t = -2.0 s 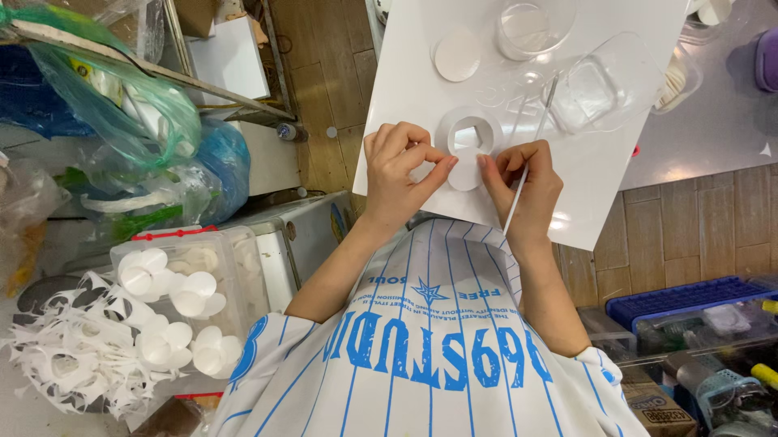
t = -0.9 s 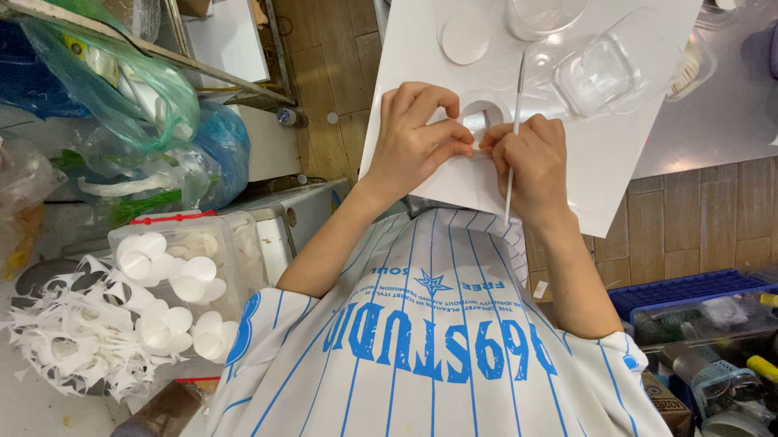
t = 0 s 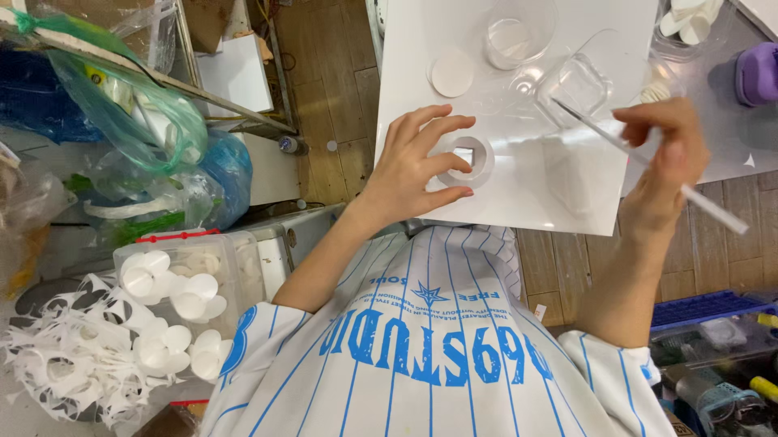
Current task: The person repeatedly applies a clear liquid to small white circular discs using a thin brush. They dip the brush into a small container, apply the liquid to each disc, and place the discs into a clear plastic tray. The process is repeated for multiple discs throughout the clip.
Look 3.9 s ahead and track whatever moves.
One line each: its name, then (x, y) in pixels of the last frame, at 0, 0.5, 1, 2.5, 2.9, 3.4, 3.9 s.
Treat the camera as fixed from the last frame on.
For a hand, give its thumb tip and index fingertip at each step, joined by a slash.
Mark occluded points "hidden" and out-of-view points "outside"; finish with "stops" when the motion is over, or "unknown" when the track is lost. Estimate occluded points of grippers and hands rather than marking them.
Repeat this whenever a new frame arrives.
thin white brush: (650, 166) (648, 70) (541, 226) (560, 205) (555, 204) (564, 197) (564, 198)
white paper flower: (467, 159) (462, 156) (461, 149) (464, 137) stops
left hand: (466, 195)/(458, 176) (463, 177)/(454, 173) (462, 181)/(445, 164) (470, 104)/(457, 44) (469, 101)/(458, 42) (461, 100)/(464, 47) (462, 90)/(445, 83)
right hand: (674, 144)/(622, 127) (663, 50)/(642, 80) (512, 201)/(518, 198) (548, 182)/(556, 179) (547, 179)/(550, 176) (565, 177)/(537, 169) (565, 179)/(533, 175)

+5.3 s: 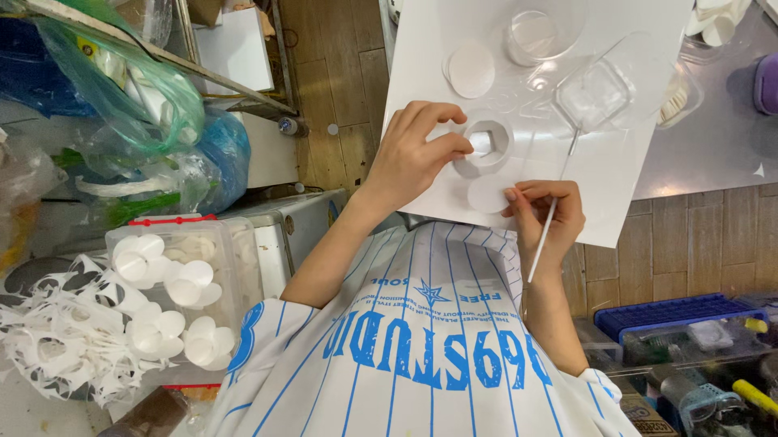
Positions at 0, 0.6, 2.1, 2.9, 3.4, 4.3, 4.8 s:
thin white brush: (556, 200) (551, 178) (544, 174) (541, 162) (635, 181) (573, 218) (560, 221)
white paper flower: (484, 144) (493, 132) (493, 132) (501, 137) (503, 141) (484, 135) (487, 135)
white paper disc: (490, 194) (487, 171) (486, 164) (497, 159) hidden hidden hidden
left hand: (462, 156)/(462, 147) (474, 161)/(462, 162) (475, 153)/(462, 150) (492, 167)/(485, 155) (498, 175)/(493, 162) (489, 167)/(482, 153) (489, 163)/(481, 152)
right hand: (511, 186)/(529, 192) (507, 154)/(536, 172) (503, 151)/(532, 170) (513, 166)/(527, 171) (623, 174)/(618, 128) (551, 195)/(544, 183) (543, 195)/(539, 186)

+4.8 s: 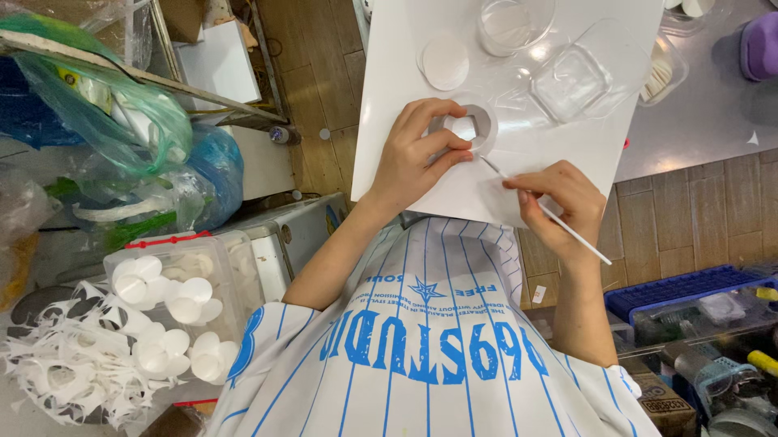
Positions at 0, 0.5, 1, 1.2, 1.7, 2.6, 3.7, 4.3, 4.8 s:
thin white brush: (546, 210) (560, 202) (557, 200) (554, 200) (553, 199) (589, 187) (532, 152) stops
white paper disc: hidden hidden (448, 70) (449, 68) (451, 70) (516, 184) (460, 165) (460, 166) (470, 157)
left hand: (471, 158)/(462, 147) (455, 99)/(438, 22) (456, 101)/(448, 47) (455, 97)/(447, 47) (457, 96)/(454, 44) (451, 152)/(446, 147) (444, 150)/(432, 160) (445, 152)/(433, 161) (466, 163)/(458, 159)
right hand: (527, 185)/(522, 177) (545, 178)/(543, 171) (540, 177)/(539, 170) (538, 177)/(536, 170) (538, 178)/(535, 169) (529, 178)/(558, 186) (482, 145)/(512, 161) (478, 147)/(510, 161) (479, 152)/(508, 163)

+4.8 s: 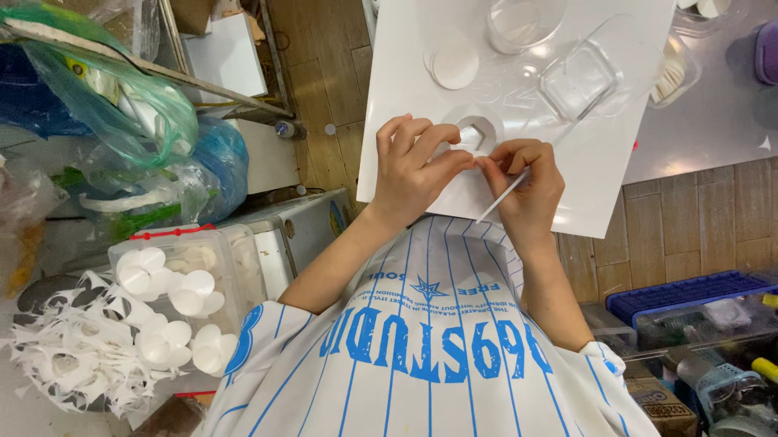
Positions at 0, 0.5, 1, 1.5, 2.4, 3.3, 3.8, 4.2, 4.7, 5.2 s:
thin white brush: (541, 157) (516, 151) (706, 118) (596, 202) (564, 211) (588, 199) (629, 206) (531, 173) (529, 157) (526, 157)
white paper disc: hidden hidden hidden hidden hidden hidden (559, 197) (473, 178) (469, 169) (468, 166)
left hand: (473, 164)/(465, 160) (468, 165)/(456, 155) (476, 167)/(464, 159) (474, 165)/(465, 157) (449, 123)/(466, 115) (497, 157)/(511, 90) (474, 164)/(467, 153) (466, 171)/(453, 172) (454, 162)/(443, 169) (454, 159)/(443, 169)
right hand: (486, 153)/(515, 165) (489, 165)/(495, 170) (701, 70)/(667, 93) (558, 168)/(564, 151) (543, 190)/(549, 181) (567, 196)/(558, 166) (575, 183)/(594, 181) (485, 173)/(498, 149) (487, 147)/(511, 157) (488, 144)/(510, 159)

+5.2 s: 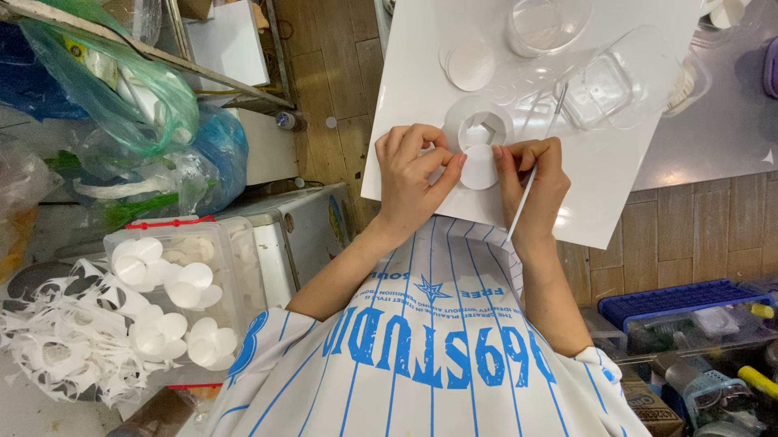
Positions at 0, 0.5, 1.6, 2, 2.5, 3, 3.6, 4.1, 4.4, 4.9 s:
thin white brush: (537, 160) (538, 160) (523, 155) (530, 163) (516, 168) (512, 206) (502, 288) (579, 246) (578, 217) (560, 202)
white paper flower: (479, 129) (479, 129) (486, 132) (482, 141) (485, 147) stops
left hand: (465, 160)/(453, 170) (464, 162)/(452, 171) (486, 163)/(476, 151) (485, 171)/(472, 162) (482, 168)/(474, 158) (485, 172)/(476, 164) (474, 111)/(469, 51) (480, 105)/(477, 56) (478, 109)/(474, 60) (470, 82)/(466, 72)
right hand: (500, 145)/(522, 162) (497, 145)/(522, 159) (505, 164)/(513, 168) (500, 168)/(508, 167) (496, 175)/(501, 176) (552, 430)/(536, 400) (485, 359)/(479, 294) (566, 230)/(552, 200) (563, 212)/(543, 178) (535, 184)/(523, 170)

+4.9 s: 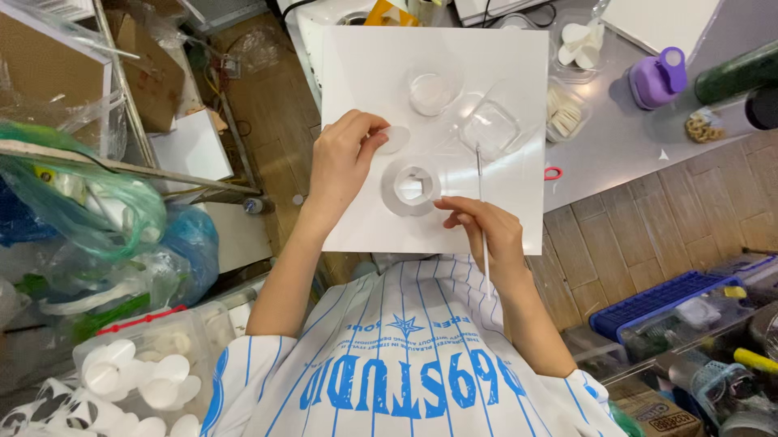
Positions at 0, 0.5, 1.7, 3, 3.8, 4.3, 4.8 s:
thin white brush: (483, 218) (493, 211) (528, 219) (507, 254) (503, 256) (500, 212) (472, 210)
white paper flower: (411, 187) (411, 187) (427, 188) (423, 183) (423, 175) (407, 171) (410, 178)
white paper disc: (390, 138) (431, 217) (474, 218) (405, 230) (409, 226) (446, 214) (418, 216)
left hand: (388, 135)/(382, 128) (430, 216)/(421, 198) (431, 214)/(438, 206) (398, 221)/(413, 198) (402, 216)/(414, 201) (414, 207)/(406, 193) (401, 203)/(389, 203)
right hand: (458, 208)/(446, 198) (451, 212)/(459, 184) (489, 204)/(497, 201) (482, 231)/(479, 216) (489, 230)/(481, 221) (461, 211)/(473, 208) (437, 205)/(439, 193)

